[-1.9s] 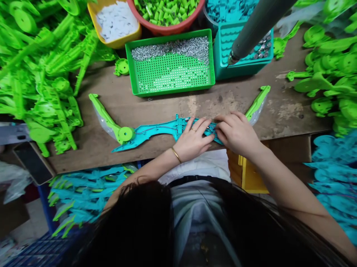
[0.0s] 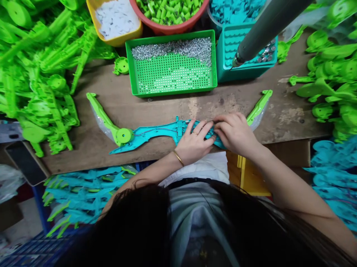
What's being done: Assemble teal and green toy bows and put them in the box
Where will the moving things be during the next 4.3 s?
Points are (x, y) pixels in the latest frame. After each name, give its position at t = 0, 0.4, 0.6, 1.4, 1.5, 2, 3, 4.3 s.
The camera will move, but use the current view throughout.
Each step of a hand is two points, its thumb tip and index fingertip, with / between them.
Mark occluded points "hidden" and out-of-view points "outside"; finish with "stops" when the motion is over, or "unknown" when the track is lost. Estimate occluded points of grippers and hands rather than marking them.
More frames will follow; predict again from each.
left hand: (212, 146)/(216, 137) (211, 148)/(216, 138) (212, 147)/(214, 139) (197, 141)/(199, 128) (183, 133)/(183, 122) (160, 111)/(159, 103) unknown
right hand: (217, 129)/(214, 129) (223, 132)/(220, 127) (227, 135)/(224, 131) (217, 145)/(225, 125) (219, 142)/(226, 123) (223, 139)/(224, 131) (247, 115)/(245, 109) outside

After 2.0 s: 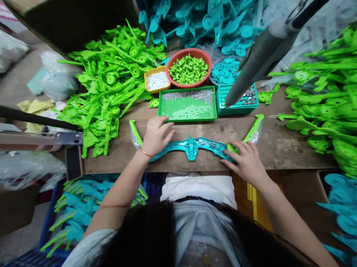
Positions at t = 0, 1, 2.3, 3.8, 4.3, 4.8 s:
teal bow cover shell: hidden outside (84, 49) (113, 81) (116, 136) (118, 185)
small green peg: hidden hidden hidden (149, 136) (148, 141) (179, 175)
left hand: (175, 132)/(175, 126) outside (102, 100)/(104, 85) (129, 130)/(136, 117) unknown
right hand: (225, 159)/(225, 152) (240, 139)/(239, 134) (182, 49)/(182, 66) (148, 137)/(154, 132) (147, 133)/(154, 142) (176, 90)/(177, 96)

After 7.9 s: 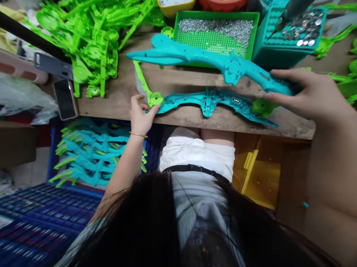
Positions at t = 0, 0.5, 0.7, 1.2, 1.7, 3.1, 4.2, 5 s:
teal bow half with green limbs: (208, 101) (208, 101) (208, 101) (208, 101) (208, 101) (208, 115) (220, 115) (220, 112)
teal bow cover shell: (233, 68) (216, 88) (213, 92) (205, 101) (206, 99) (223, 108) (239, 109) (241, 105)
left hand: (159, 106)/(144, 98) (151, 112)/(148, 111) (142, 111)/(144, 114) (127, 106)/(147, 116) (139, 111)/(147, 117) (274, 121)/(256, 110) (289, 116)/(268, 106) (293, 112)/(295, 91)
right hand: (262, 96)/(269, 72) (250, 104)/(251, 85) unknown

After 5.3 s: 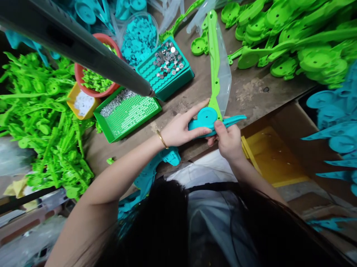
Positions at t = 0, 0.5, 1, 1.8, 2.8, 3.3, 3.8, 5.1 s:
teal bow half with green limbs: (169, 156) (165, 157) (164, 158) (168, 150) (175, 137) (179, 141) (173, 141) (161, 142)
teal bow cover shell: (169, 155) (165, 156) (164, 157) (167, 149) (172, 135) (176, 141) (170, 140) (160, 140)
left hand: (211, 132)/(210, 100) (205, 136)/(205, 103) (205, 139)/(205, 106) (178, 122)/(174, 127) (155, 155)/(153, 157) (165, 149)/(160, 152) (155, 152)/(156, 154) (139, 152)/(145, 154)
right hand: (216, 120)/(211, 125) (233, 113)/(222, 119) (217, 124)/(210, 126) (206, 120)/(204, 122) (180, 139)/(180, 146) (146, 190)/(157, 183) (132, 195)/(140, 193) (125, 33)/(127, 30)

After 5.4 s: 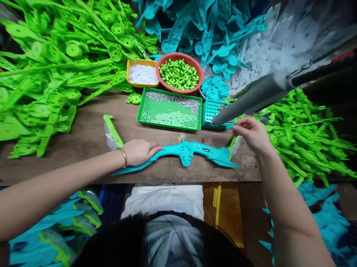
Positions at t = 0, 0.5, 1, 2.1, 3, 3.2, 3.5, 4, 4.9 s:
grey electric screwdriver: (254, 99) (254, 99) (254, 99) (254, 99) (198, 90) (165, 77) (146, 84) (137, 86) (130, 85)
left hand: (161, 147)/(154, 152) (160, 148)/(153, 151) (159, 149)/(151, 151) (162, 152)/(151, 154) (127, 128)/(121, 123) (129, 126)/(125, 122) (128, 121)/(125, 118) (130, 122)/(128, 119) (130, 122)/(128, 119)
right hand: (230, 126)/(233, 125) (203, 149)/(204, 151) (202, 152)/(197, 143) (194, 149)/(191, 144) (183, 94)/(197, 72) (154, 79)/(161, 69) (137, 87)/(147, 86) (135, 90)/(142, 89) (134, 82)/(139, 78)

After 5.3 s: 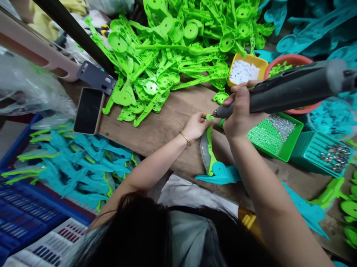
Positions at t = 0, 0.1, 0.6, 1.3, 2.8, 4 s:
grey electric screwdriver: (284, 89) (279, 89) (310, 101) (320, 105) (305, 111) (289, 112)
left hand: (213, 122)/(211, 119) (213, 122)/(211, 119) (209, 113)/(204, 112) (224, 145)/(208, 129) (229, 155)/(211, 140) (229, 157)/(212, 141)
right hand: (244, 85)/(246, 85) (237, 87)/(239, 87) (282, 92)/(291, 86) (293, 99)/(298, 93) (276, 107)/(273, 105) (272, 108)/(270, 108)

